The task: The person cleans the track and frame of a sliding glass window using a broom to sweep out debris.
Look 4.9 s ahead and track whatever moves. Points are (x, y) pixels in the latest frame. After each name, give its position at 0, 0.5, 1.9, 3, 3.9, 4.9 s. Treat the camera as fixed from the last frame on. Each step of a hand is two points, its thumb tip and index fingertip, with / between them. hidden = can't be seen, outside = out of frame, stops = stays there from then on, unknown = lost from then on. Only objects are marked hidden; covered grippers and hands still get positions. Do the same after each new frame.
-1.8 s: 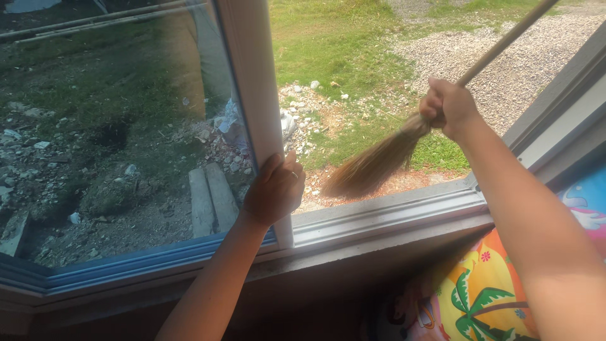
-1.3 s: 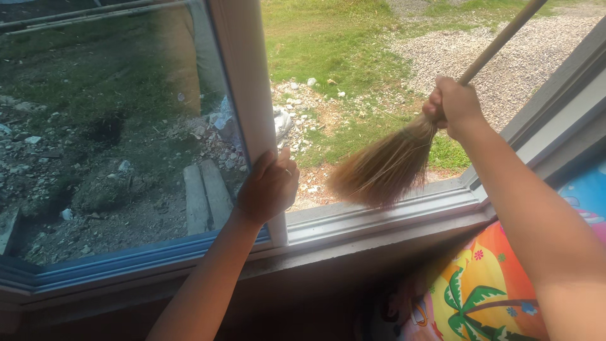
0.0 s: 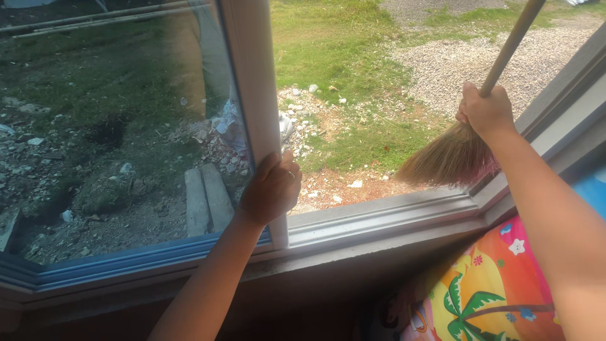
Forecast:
grass broom with wooden handle: (482, 99) (509, 92) (503, 105) (464, 124) (432, 86) (401, 92)
right hand: (466, 88)/(465, 111) (495, 75)/(496, 92) (496, 83)/(488, 103) (441, 114)/(452, 131) (421, 72)/(419, 92) (390, 84)/(389, 99)

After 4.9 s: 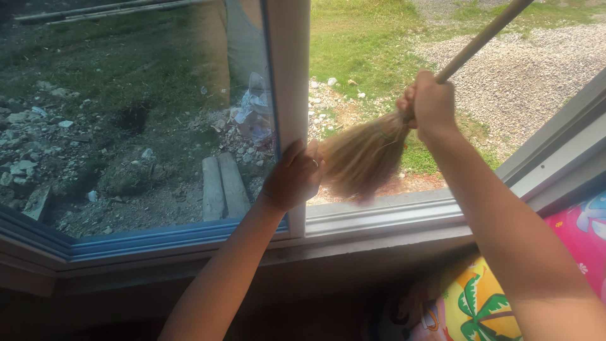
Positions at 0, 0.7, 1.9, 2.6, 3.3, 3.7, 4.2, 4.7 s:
grass broom with wooden handle: (431, 87) (438, 129) (522, 108) (525, 138) (561, 104) (543, 121) (544, 120) (484, 114)
left hand: (319, 168)/(317, 167) (314, 164)/(310, 165) (313, 164)/(311, 164) (305, 154)/(300, 155) (300, 154)/(298, 155) (299, 157)/(297, 156) (301, 159)/(296, 160) (322, 154)/(325, 150)
right hand: (419, 80)/(418, 94) (427, 118)/(423, 131) (516, 84)/(499, 110) (523, 114)/(504, 140) (558, 77)/(536, 110) (538, 101)/(518, 127) (544, 102)/(515, 130) (476, 98)/(459, 128)

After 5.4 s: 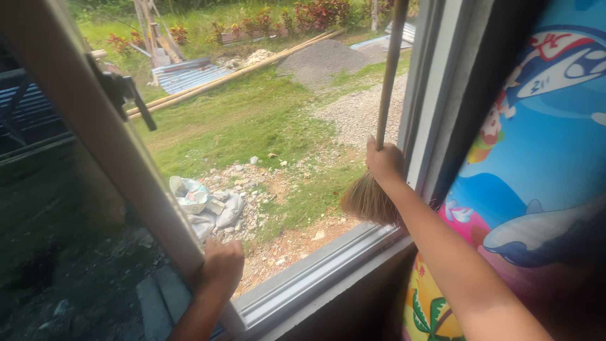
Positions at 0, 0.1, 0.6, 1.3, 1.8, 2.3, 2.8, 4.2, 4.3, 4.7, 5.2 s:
grass broom with wooden handle: (380, 148) (382, 160) (388, 166) (377, 161) (379, 155) (381, 156) (397, 153) (363, 168) (358, 158) (325, 174) (319, 188)
left hand: (231, 253)/(232, 257) (222, 256)/(221, 260) (221, 254)/(219, 260) (229, 254)/(224, 263) (226, 247)/(223, 255) (227, 253)/(226, 260) (230, 263)/(230, 270) (233, 268)/(234, 275) (233, 268)/(234, 275) (236, 267)/(234, 274) (241, 261)/(240, 266)
right hand: (370, 139)/(370, 165) (374, 149)/(375, 169) (380, 156)/(376, 175) (364, 154)/(366, 179) (368, 149)/(367, 172) (369, 150)/(369, 172) (383, 146)/(384, 164) (349, 157)/(354, 175) (345, 155)/(349, 174) (315, 170)/(320, 181) (304, 185)/(307, 198)

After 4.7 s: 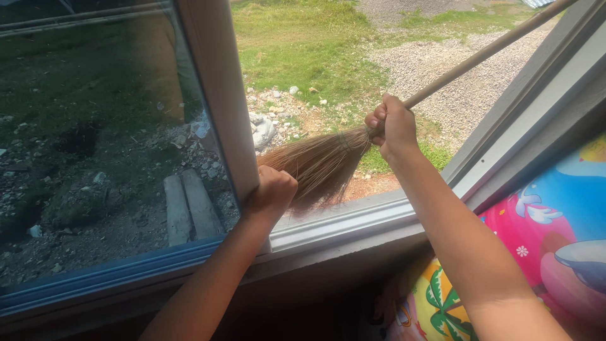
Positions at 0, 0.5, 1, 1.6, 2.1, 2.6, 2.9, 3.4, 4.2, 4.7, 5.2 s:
grass broom with wooden handle: (398, 112) (384, 126) (368, 137) (391, 128) (425, 128) (419, 105) (430, 139) (440, 141) (467, 120) (455, 140) (415, 138)
left hand: (274, 183)/(271, 189) (281, 179)/(279, 183) (305, 181)/(292, 191) (304, 181)/(292, 193) (306, 178)/(293, 191) (300, 181)/(291, 194) (300, 179)/(291, 193) (300, 179)/(291, 195) (299, 179)/(290, 194) (300, 175)/(288, 190) (298, 175)/(286, 190)
right hand: (386, 104)/(389, 118) (368, 118)/(367, 133) (356, 123)/(352, 142) (380, 118)/(377, 142) (419, 114)/(411, 136) (410, 97)/(411, 111) (421, 131)/(413, 145) (432, 126)/(429, 141) (460, 110)/(453, 128) (446, 121)/(444, 134) (400, 128)/(407, 149)

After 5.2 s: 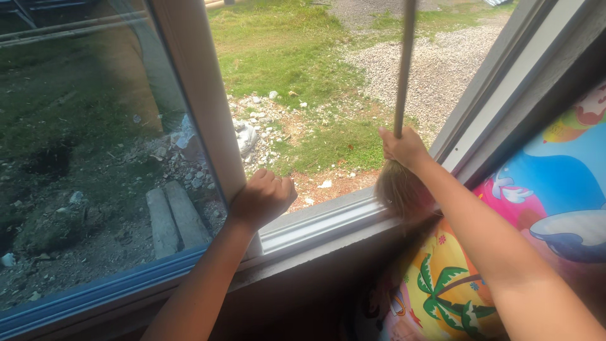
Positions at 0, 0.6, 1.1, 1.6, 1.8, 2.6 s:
grass broom with wooden handle: (398, 137) (442, 101) (386, 116) (360, 137) (359, 139) (413, 154)
left hand: (288, 182)/(276, 197) (286, 183)/(276, 198) (299, 183)/(285, 194) (292, 178)/(281, 185) (294, 177)/(281, 188) (289, 200)/(281, 209)
right hand: (382, 129)/(391, 149) (431, 87)/(434, 108) (373, 111)/(374, 122) (348, 130)/(346, 142) (352, 120)/(345, 143) (406, 129)/(392, 156)

